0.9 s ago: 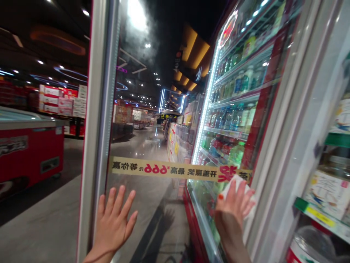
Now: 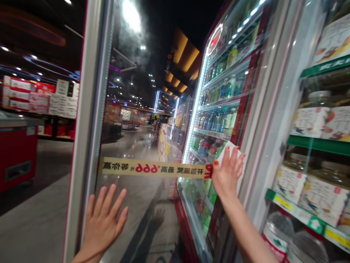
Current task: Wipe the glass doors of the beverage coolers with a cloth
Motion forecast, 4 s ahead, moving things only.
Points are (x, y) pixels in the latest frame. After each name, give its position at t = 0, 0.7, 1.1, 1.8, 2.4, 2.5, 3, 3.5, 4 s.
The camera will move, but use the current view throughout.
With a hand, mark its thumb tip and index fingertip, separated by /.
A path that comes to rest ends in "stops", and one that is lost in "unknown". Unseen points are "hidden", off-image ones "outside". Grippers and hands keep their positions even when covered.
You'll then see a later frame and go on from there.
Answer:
white cloth: (230, 157) (184, 177) (167, 178) (161, 98) (131, 140) (128, 167) (134, 149) (214, 157) (241, 130)
glass cooler door with yellow sticker strip: (170, 137) (178, 137) (179, 139) (174, 137) (182, 138) (180, 139) (181, 139) (176, 137) (178, 135)
left hand: (128, 208)/(125, 193) (157, 185)/(155, 165) (146, 187)/(139, 168) (131, 200)/(116, 184) (124, 203)/(113, 188) (123, 204)/(111, 189) (124, 195)/(116, 178) (153, 154)/(151, 133) (155, 155)/(150, 133)
right hand: (207, 169)/(219, 154) (173, 182)/(166, 168) (152, 193)/(145, 179) (130, 121)/(124, 102) (115, 164)/(104, 146) (114, 189)/(99, 173) (125, 174)/(112, 160) (195, 162)/(196, 144) (213, 143)/(222, 125)

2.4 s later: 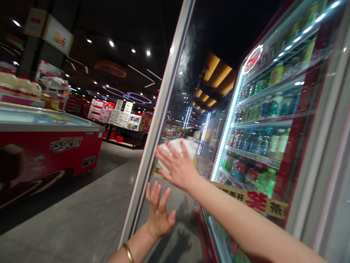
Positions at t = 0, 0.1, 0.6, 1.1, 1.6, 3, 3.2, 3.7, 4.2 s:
white cloth: (178, 152) (173, 175) (178, 160) (260, 183) (297, 157) (248, 141) (257, 137) (273, 114) (248, 90)
glass cooler door with yellow sticker strip: (224, 157) (223, 157) (225, 158) (217, 155) (220, 153) hidden (223, 150) (227, 148) (230, 147)
left hand: (171, 206)/(168, 190) (170, 206)/(168, 190) (171, 198)/(171, 182) (195, 167)/(197, 149) (197, 169)/(196, 149) unknown
right hand: (165, 170)/(159, 154) (163, 191)/(154, 175) (171, 180)/(163, 166) (235, 183)/(237, 165) (258, 166)/(269, 148) (228, 150)/(231, 133) (233, 144)/(235, 127) (241, 117)/(247, 103) (217, 98)/(219, 85)

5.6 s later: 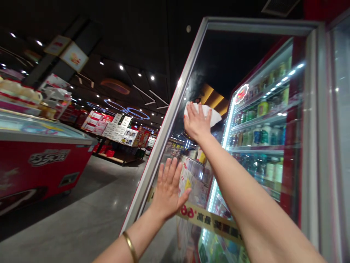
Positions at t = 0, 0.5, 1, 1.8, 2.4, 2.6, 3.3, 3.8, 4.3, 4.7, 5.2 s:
white cloth: (202, 116) (240, 133) (228, 197) outside outside outside outside outside outside (264, 262) outside
glass cooler door with yellow sticker strip: (230, 179) (225, 177) (213, 177) (208, 182) (203, 184) (205, 184) (202, 183) (201, 184) (203, 183) (208, 184) (217, 186)
left hand: (186, 184)/(181, 164) (186, 171)/(184, 152) (185, 171)/(186, 153) (184, 246)/(194, 226) (181, 247)/(192, 228) (181, 246)/(192, 228) (181, 245)/(192, 228) (182, 247)/(191, 227) (181, 243)/(192, 226) (182, 244)/(192, 227) outside
right hand: (182, 122)/(181, 111) (218, 138)/(220, 123) (220, 207)/(217, 188) outside outside outside outside outside outside outside/(241, 245) outside/(196, 261)

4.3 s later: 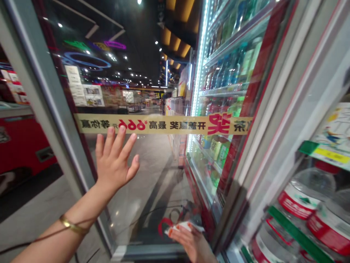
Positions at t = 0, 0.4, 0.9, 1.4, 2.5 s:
white cloth: (185, 229) (218, 141) (178, 164) (145, 201) (138, 214)
glass cooler door with yellow sticker strip: (161, 99) (167, 98) (177, 94) (176, 97) (173, 100)
left hand: (138, 156)/(136, 137) (138, 156)/(135, 137) (124, 204)/(126, 189) (134, 235)/(127, 215) (126, 206)/(135, 196)
right hand: (179, 231)/(169, 224) (191, 154)/(198, 136) (162, 175)/(153, 162) (140, 214)/(123, 204) (150, 228)/(165, 192)

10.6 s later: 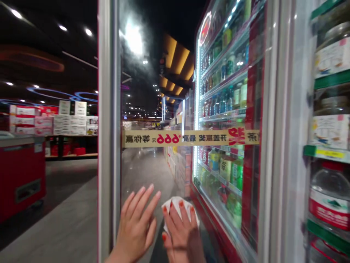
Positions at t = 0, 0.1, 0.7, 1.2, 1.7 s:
white cloth: hidden (199, 199) (241, 111) (239, 105) (250, 106)
glass cooler door with yellow sticker strip: (190, 113) (186, 112) (179, 102) (181, 107) (193, 109)
left hand: (152, 218)/(157, 199) (154, 203)/(155, 183) (147, 153)/(139, 131) (154, 157)/(144, 137) (150, 158)/(148, 137)

